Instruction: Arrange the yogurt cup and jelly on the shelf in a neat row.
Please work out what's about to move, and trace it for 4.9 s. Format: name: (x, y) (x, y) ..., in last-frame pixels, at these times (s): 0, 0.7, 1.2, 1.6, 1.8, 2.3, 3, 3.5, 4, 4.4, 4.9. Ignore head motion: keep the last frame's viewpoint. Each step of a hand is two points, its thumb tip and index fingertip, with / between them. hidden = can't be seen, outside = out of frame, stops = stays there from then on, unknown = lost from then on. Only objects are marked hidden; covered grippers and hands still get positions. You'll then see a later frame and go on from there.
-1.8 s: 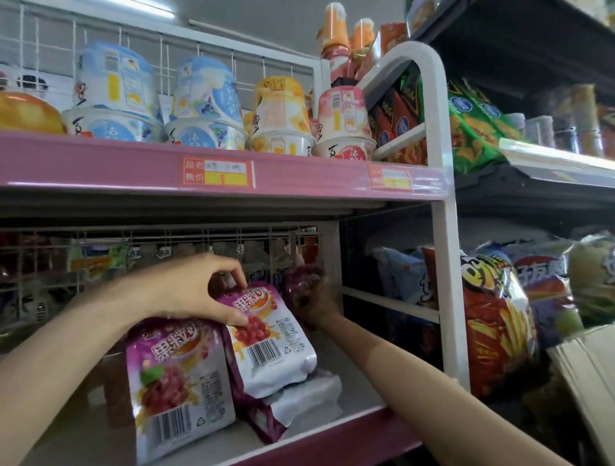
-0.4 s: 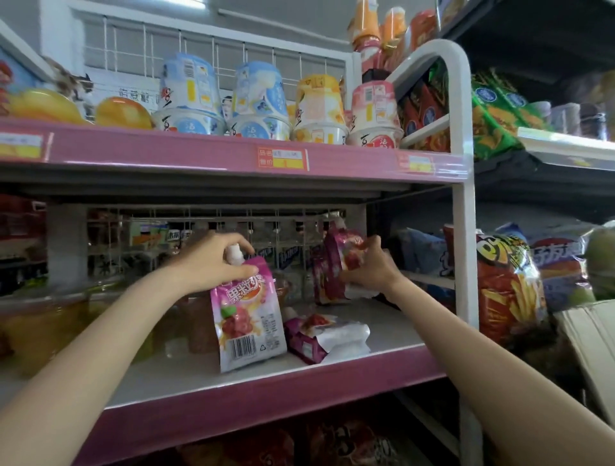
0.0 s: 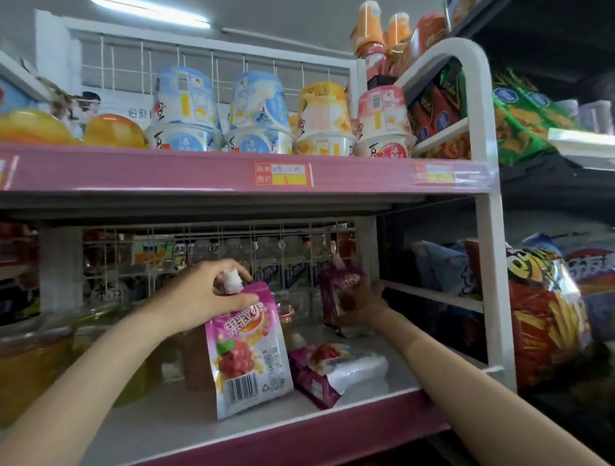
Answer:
purple jelly drink pouch: (248, 351) (256, 343) (253, 344) (252, 347) (255, 344) (323, 317) (368, 308) (365, 305) (372, 304) stops
purple jelly drink pouch: (336, 371) (386, 346) (353, 312) (359, 310) (358, 310) (375, 311) hidden hidden hidden hidden hidden
left hand: (261, 300)/(255, 282) (262, 326)/(242, 313) (259, 329)/(244, 298) (252, 331)/(244, 266) (253, 323)/(240, 267) (326, 287)/(318, 241) (365, 318)/(365, 276) (310, 331)/(315, 305) (271, 356)/(284, 320) (176, 387)/(193, 342) outside
right hand: (331, 320)/(343, 285) (350, 346)/(365, 301) (344, 335)/(366, 278) (350, 338)/(359, 272) (345, 331)/(361, 270) (376, 321)/(374, 288) (363, 337)/(378, 286) (354, 340)/(368, 280) (322, 350)/(314, 298) (297, 336)/(265, 295) (259, 442)/(249, 387)

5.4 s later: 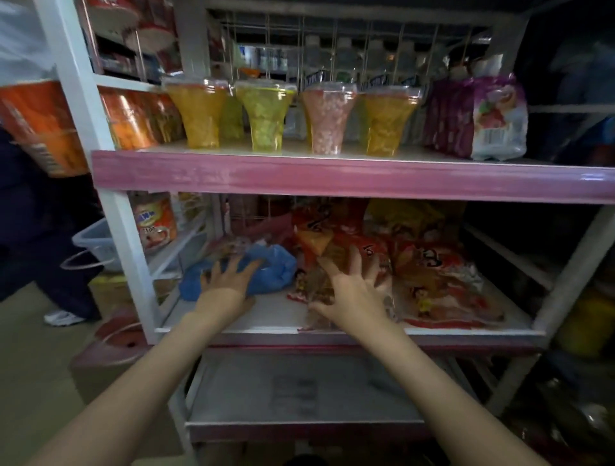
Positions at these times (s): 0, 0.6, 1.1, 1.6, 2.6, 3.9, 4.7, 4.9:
blue and pink jelly bag: (248, 261) (249, 260) (250, 277) (256, 293) (250, 228) (258, 225) stops
red bag of pastel jelly cups: hidden hidden hidden hidden (317, 235) (332, 259) (225, 288) (221, 285)
red bag of orange jelly cups: (346, 279) (377, 270) (368, 269) (368, 269) (368, 269) (407, 257) (371, 286) (377, 284)
left hand: (251, 290)/(262, 252) (230, 265)/(230, 246) (231, 271)/(229, 253) (243, 306)/(233, 268) (248, 266)/(253, 254) (325, 262)/(304, 224) (273, 260)/(257, 228) (338, 254)/(327, 225)
right hand: (310, 298)/(318, 249) (293, 260)/(288, 234) (295, 275)/(280, 263) (274, 294)/(266, 259) (274, 265)/(271, 253) (395, 253)/(423, 224) (354, 267)/(365, 247) (396, 250)/(407, 232)

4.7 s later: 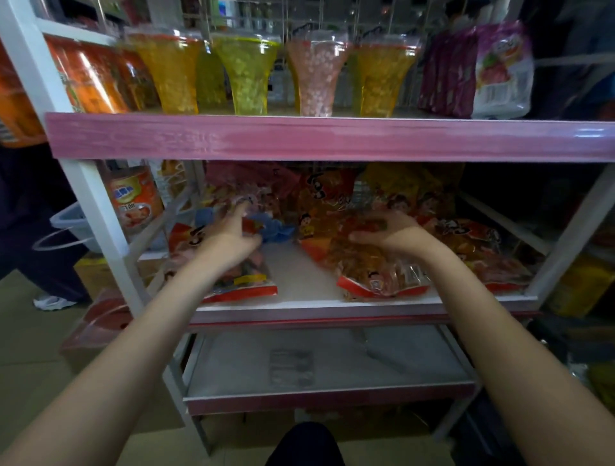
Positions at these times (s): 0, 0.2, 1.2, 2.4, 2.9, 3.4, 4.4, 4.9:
red bag of pastel jelly cups: (216, 264) (211, 262) (211, 262) (211, 262) (208, 262) (204, 240) (434, 238) (409, 219)
red bag of orange jelly cups: (367, 258) (371, 256) (349, 259) hidden (360, 273) stops
yellow and green jelly bag: (408, 190) (408, 190) (411, 201) (370, 242) (306, 245) (317, 244) (326, 242) (287, 235)
left hand: (265, 234)/(247, 201) (333, 226)/(320, 196) (345, 256)/(340, 228) (348, 269)/(326, 196) (225, 272)/(197, 250) (215, 219)/(205, 192) (315, 235)/(298, 200) (280, 259)/(251, 214)
right hand: (349, 238)/(360, 218) (392, 220)/(404, 202) (425, 162)/(439, 156) (403, 237)/(396, 200) (269, 282)/(250, 242) (278, 251)/(277, 224) (419, 219)/(413, 204) (327, 240)/(321, 190)

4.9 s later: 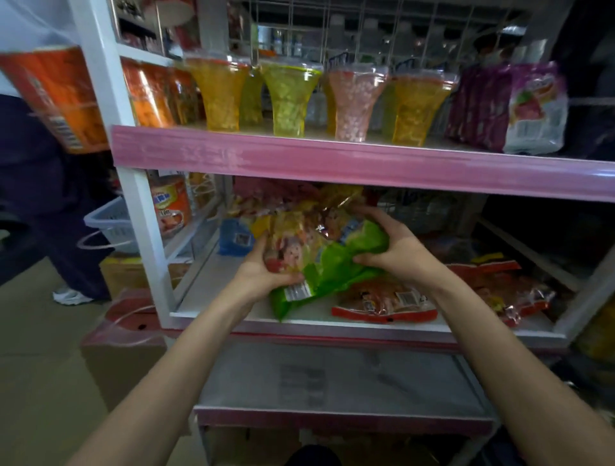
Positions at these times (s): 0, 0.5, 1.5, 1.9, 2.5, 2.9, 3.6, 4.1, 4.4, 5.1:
red bag of pastel jelly cups: (463, 256) (463, 256) (463, 256) (463, 256) (463, 256) (463, 256) (463, 256) (463, 256) (451, 253) (431, 283)
red bag of orange jelly cups: (384, 296) (384, 296) (384, 296) (373, 281) (380, 281) (372, 239) (352, 228) (356, 235) stops
yellow and green jelly bag: (315, 252) (269, 232) (269, 229) (263, 233) stops
left hand: (304, 275)/(278, 228) (253, 268)/(245, 216) (231, 256)/(255, 213) (352, 282)/(335, 240) (367, 312)/(340, 249) (355, 272)/(361, 207) (331, 243)/(354, 211) (335, 273)/(348, 245) (350, 282)/(366, 251) (404, 294)/(394, 254)
right hand: (352, 260)/(349, 211) (298, 237)/(291, 211) (295, 257)/(291, 209) (386, 290)/(375, 253) (396, 304)/(388, 253) (384, 270)/(395, 221) (365, 255)/(362, 211) (438, 283)/(453, 247) (467, 255)/(464, 251) (434, 302)/(437, 263)

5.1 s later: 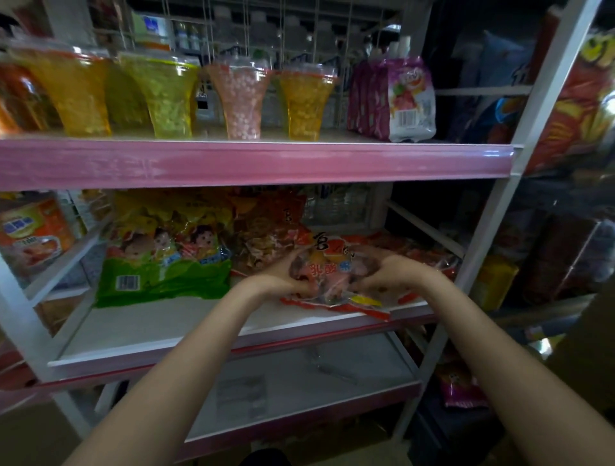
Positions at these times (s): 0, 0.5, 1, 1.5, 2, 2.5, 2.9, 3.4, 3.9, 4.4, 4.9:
red bag of pastel jelly cups: (332, 274) (352, 214) (348, 206) (348, 206) (348, 206) hidden hidden hidden hidden hidden hidden
red bag of orange jelly cups: (269, 233) (269, 233) (269, 233) (269, 233) (269, 233) (269, 233) (269, 233) (269, 233) (281, 240) (272, 251) (280, 249)
red bag of orange jelly cups: (423, 264) (423, 264) (402, 263) (368, 273) (354, 267) (351, 220) stops
left hand: (322, 287)/(312, 248) (323, 225)/(318, 191) (339, 250)/(341, 223) (347, 277)/(340, 238) (340, 293)/(323, 232) (333, 260)/(348, 227) (334, 255)/(346, 241) (261, 266)/(259, 223) (276, 267)/(260, 214) (233, 237)/(218, 211) (280, 280)/(258, 223)
right hand: (350, 288)/(352, 251) (354, 226)/(356, 209) (367, 256)/(371, 231) (360, 288)/(354, 250) (370, 295)/(370, 245) (366, 246)/(373, 210) (377, 237)/(369, 196) (335, 242)/(344, 209) (290, 261)/(302, 213) (299, 247)/(297, 220) (301, 281)/(293, 228)

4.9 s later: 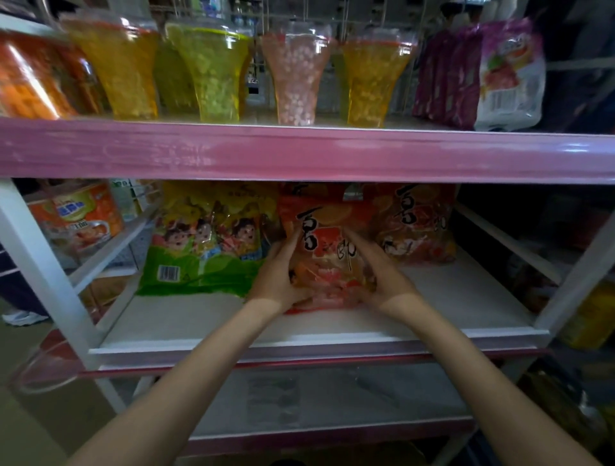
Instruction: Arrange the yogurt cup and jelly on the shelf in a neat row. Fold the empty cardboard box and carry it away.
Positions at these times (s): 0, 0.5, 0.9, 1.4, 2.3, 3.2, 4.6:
red bag of orange jelly cups: (325, 252) (321, 226) (319, 223) (321, 224) (320, 227) (313, 224) hidden
left hand: (323, 287)/(302, 220) (302, 260)/(312, 208) (294, 244)/(306, 205) (313, 261)/(348, 221) (239, 285)/(257, 235) (185, 280)/(209, 229) unknown
right hand: (347, 290)/(342, 230) (341, 253)/(337, 203) (332, 257)/(335, 200) (383, 249)/(396, 200) (297, 252)/(306, 194) (270, 269)/(274, 213) unknown

